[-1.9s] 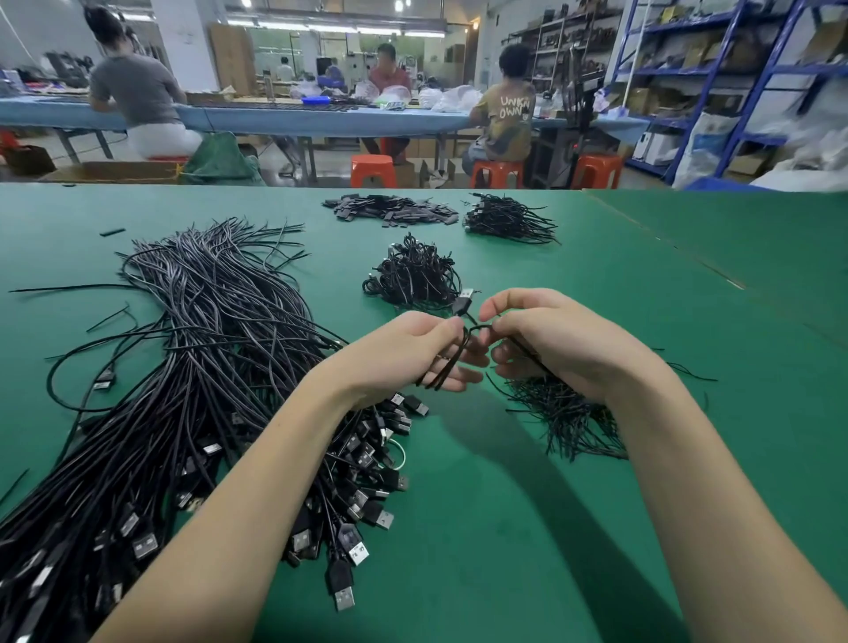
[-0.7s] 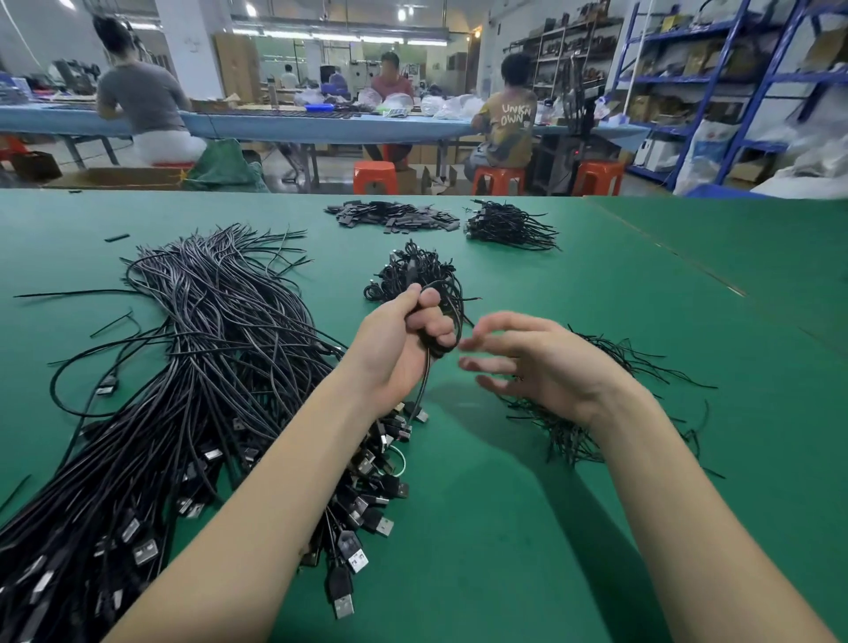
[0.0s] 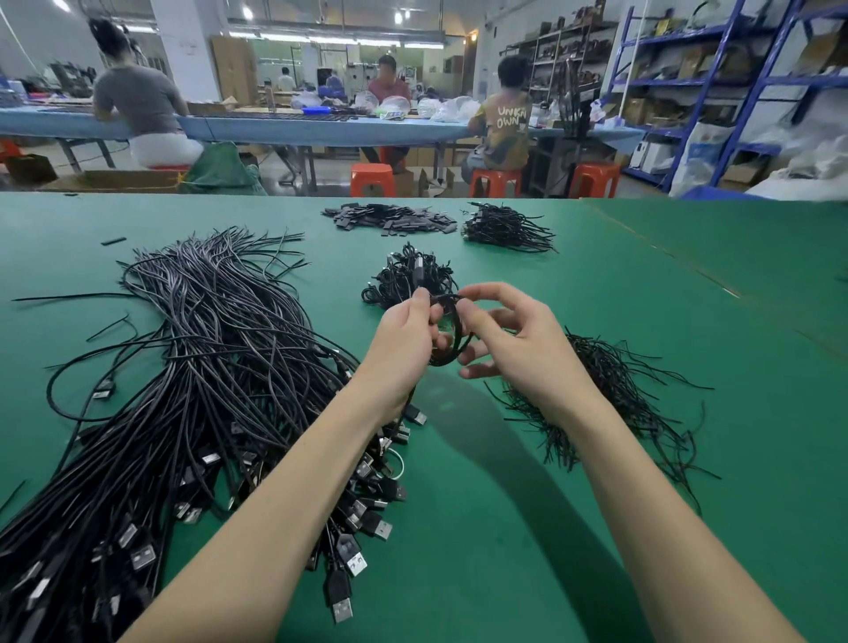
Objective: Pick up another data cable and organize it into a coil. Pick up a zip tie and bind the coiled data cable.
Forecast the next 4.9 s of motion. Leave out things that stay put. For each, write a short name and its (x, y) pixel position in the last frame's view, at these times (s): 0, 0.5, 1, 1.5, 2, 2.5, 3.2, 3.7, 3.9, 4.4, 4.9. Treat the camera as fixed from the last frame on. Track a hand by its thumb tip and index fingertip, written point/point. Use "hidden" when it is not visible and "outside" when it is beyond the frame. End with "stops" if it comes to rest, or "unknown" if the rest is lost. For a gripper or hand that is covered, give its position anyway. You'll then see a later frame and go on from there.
black USB data cable: (447, 329) (459, 328) (478, 321) (442, 322) (449, 319) (455, 327) (468, 330) (495, 359) (464, 331) (431, 327) (430, 329)
thin black twist tie: hidden hidden hidden (495, 394) (459, 321) (455, 333) (477, 334) (490, 352) (459, 323) (443, 313) (444, 313)
left hand: (424, 288)/(441, 320) (458, 322)/(460, 337) (477, 338)/(482, 323) (433, 321)/(428, 327) (441, 320)/(434, 327) (444, 321)/(438, 335) (460, 319)/(451, 334) (497, 357)/(480, 365) (461, 330)/(447, 340) (443, 320)/(442, 318) (448, 326)/(447, 321)
right hand: (462, 304)/(457, 298) (472, 315)/(457, 314) (465, 300)/(470, 320) (499, 401)/(504, 396) (465, 320)/(466, 324) (462, 336)/(461, 335) (481, 343)/(458, 328) (492, 341)/(460, 342) (454, 313)/(416, 293) (454, 314)/(428, 262) (447, 314)/(451, 309)

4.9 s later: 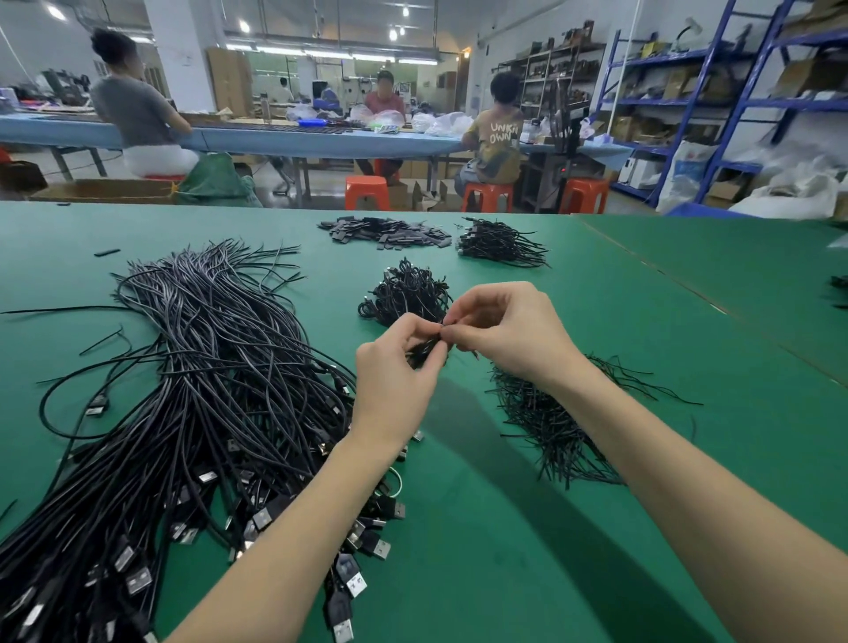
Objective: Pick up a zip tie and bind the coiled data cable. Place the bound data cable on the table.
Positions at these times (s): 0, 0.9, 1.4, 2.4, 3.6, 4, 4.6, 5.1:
black USB data cable: (427, 347) (430, 334) (445, 331) (428, 332) (425, 309) (428, 288) hidden hidden
left hand: (444, 344)/(444, 339) (437, 330)/(431, 321) (448, 335)/(441, 319) (432, 332)/(427, 318) (426, 293)/(420, 292) (429, 291)/(423, 275) (428, 336)/(434, 347) (406, 362)/(414, 373)
right hand: (443, 332)/(448, 328) (459, 350)/(452, 328) (450, 339)/(454, 344) (437, 358)/(441, 338) (435, 364)/(423, 379) (415, 385)/(407, 409) (424, 385)/(415, 402) (400, 432)/(414, 432)

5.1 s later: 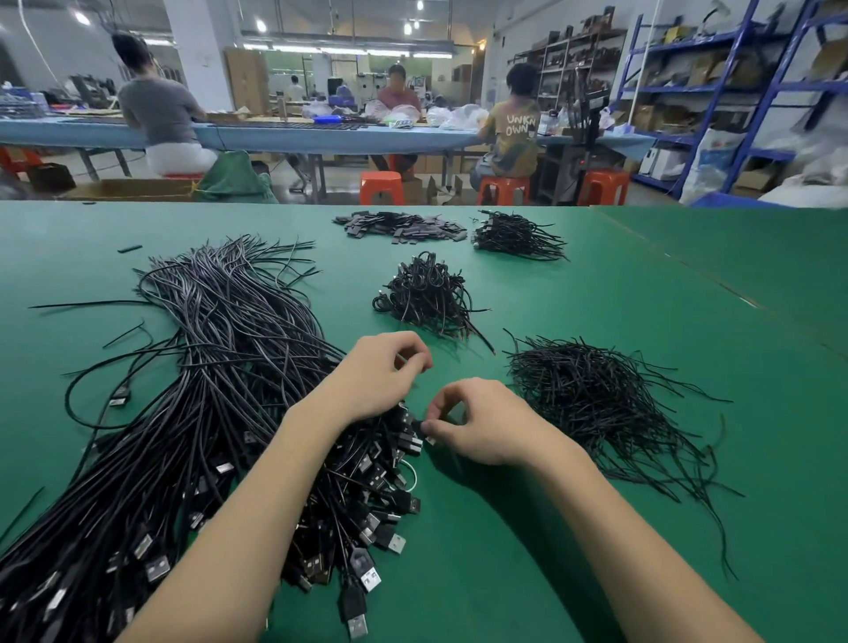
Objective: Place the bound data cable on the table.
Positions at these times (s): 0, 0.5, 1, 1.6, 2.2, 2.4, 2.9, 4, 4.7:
black USB data cable: (421, 431) (473, 345) (443, 375) (468, 386) (467, 366) (449, 364) (471, 368) (464, 372) (432, 329)
left hand: (422, 356)/(430, 367) (479, 352)/(477, 391) (443, 284)/(462, 310) (404, 267)/(411, 288) (439, 303)/(483, 320) (427, 296)/(476, 301) (470, 335)/(493, 383) (468, 332)/(493, 381) (421, 293)/(462, 303)
right hand: (417, 426)/(431, 426) (500, 306)/(491, 310) (454, 406)/(449, 434) (482, 400)/(499, 429) (469, 357)/(456, 353) (477, 430)/(461, 407) (507, 332)/(502, 325) (488, 344)/(489, 337) (447, 375)/(434, 373)

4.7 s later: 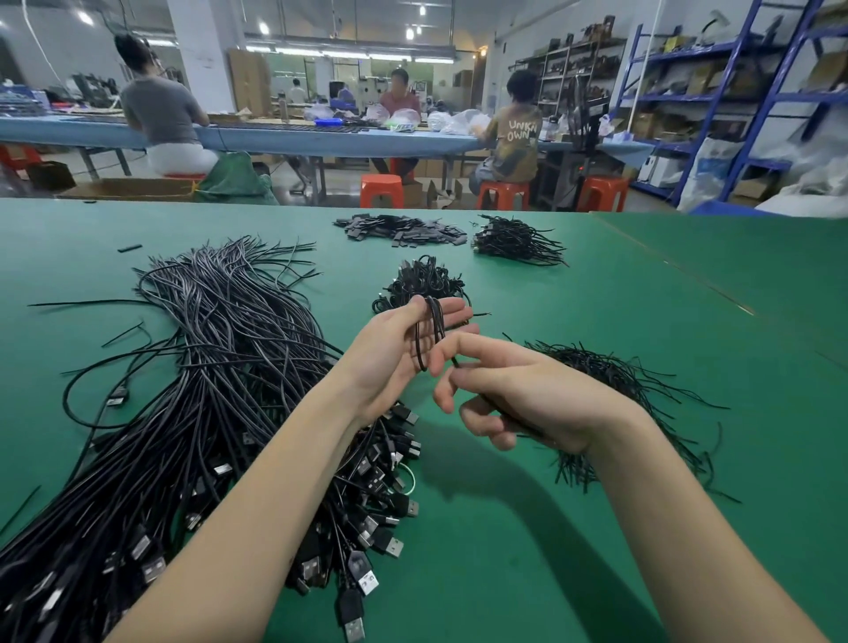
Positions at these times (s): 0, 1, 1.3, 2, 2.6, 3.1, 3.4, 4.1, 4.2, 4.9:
black USB data cable: (432, 331) (466, 341) (461, 345) (474, 341) (488, 355) (468, 344) (448, 336) (462, 352) (459, 353) (469, 341)
left hand: (421, 296)/(462, 306) (448, 310)/(449, 338) (451, 307)/(454, 335) (469, 326)/(469, 354) (484, 364)/(505, 363) (456, 343)/(454, 348) (442, 338)/(437, 345) (454, 349)/(453, 358) (451, 342)/(451, 356) (458, 339)/(452, 355)
right hand: (446, 378)/(434, 376) (500, 314)/(466, 303) (487, 323)/(465, 307) (485, 333)/(467, 327) (468, 329)/(474, 339) (505, 352)/(508, 368) (532, 432)/(530, 428) (468, 354)/(458, 354) (467, 356)/(453, 350) (472, 355)/(490, 318)

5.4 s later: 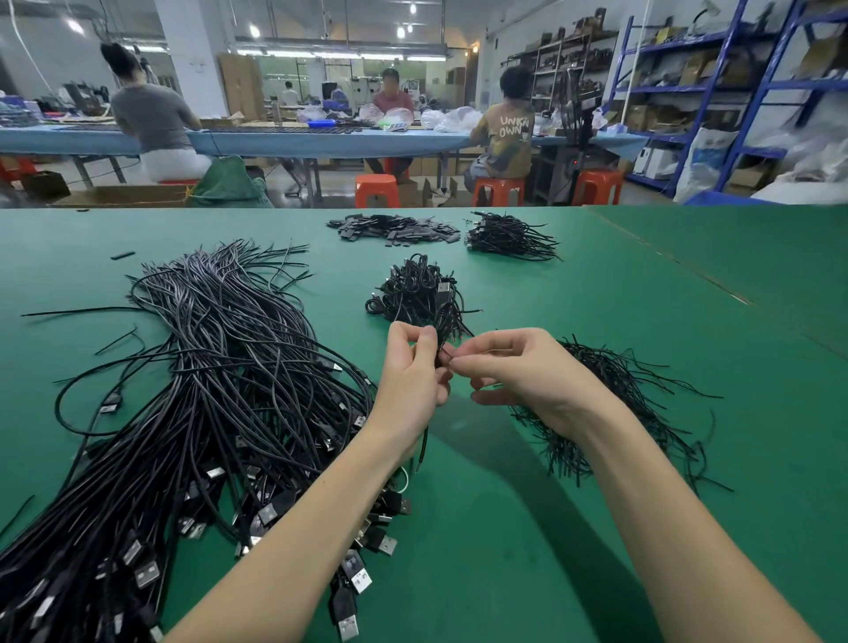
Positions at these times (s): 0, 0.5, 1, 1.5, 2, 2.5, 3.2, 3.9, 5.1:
black USB data cable: (443, 338) (470, 344) (472, 355) (437, 349) (442, 342) (471, 321) (442, 330) (452, 327) (433, 334)
thin black twist tie: (447, 358) (479, 348) (469, 341) (452, 339) (457, 325) (478, 326) (453, 328) (464, 324) (446, 330)
left hand: (427, 328)/(431, 342) (461, 339)/(451, 353) (473, 352)/(461, 362) (452, 343)/(454, 336) (454, 340)/(454, 328) (472, 337)/(442, 324) (450, 330)/(423, 329) (458, 334)/(429, 324) (442, 328)/(426, 323)
right hand: (449, 365)/(454, 363) (484, 353)/(500, 340) (473, 327)/(482, 302) (460, 342)/(473, 334) (463, 326)/(463, 333) (467, 332)/(462, 331) (455, 332)/(459, 321) (460, 323)/(467, 330) (457, 336)/(457, 324)

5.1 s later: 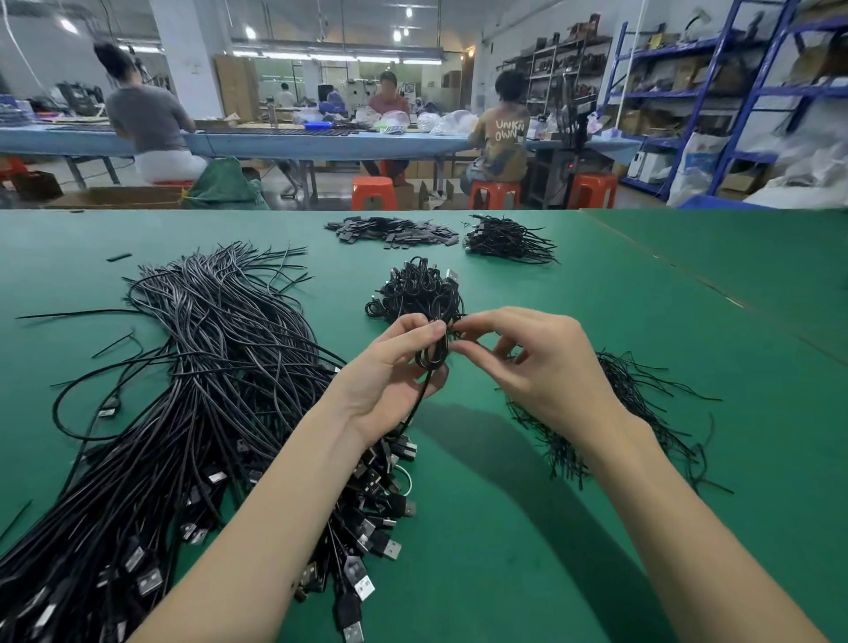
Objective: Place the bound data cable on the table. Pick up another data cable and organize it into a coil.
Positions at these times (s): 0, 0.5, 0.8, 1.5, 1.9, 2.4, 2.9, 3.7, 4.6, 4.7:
black USB data cable: (436, 338) (436, 338) (437, 339) (443, 330) (440, 334) (417, 312) (420, 287) hidden hidden hidden
black USB data cable: hidden hidden hidden hidden hidden hidden hidden hidden (498, 317) (468, 293)
left hand: (445, 332)/(428, 327) (442, 330)/(426, 327) (447, 333)/(431, 330) (453, 324)/(425, 322) (446, 329)/(424, 328) (420, 292)/(410, 292) (433, 285)/(414, 259) (423, 328)/(418, 342) (501, 318)/(494, 368) (471, 284)/(474, 329)
right hand: (460, 340)/(460, 328) (463, 325)/(454, 329) (456, 338)/(455, 326) (455, 329)/(452, 336) (464, 331)/(465, 332) (447, 366)/(435, 395) (436, 383)/(429, 418) (425, 395)/(423, 404) (529, 287)/(491, 315) (496, 317)/(456, 344)

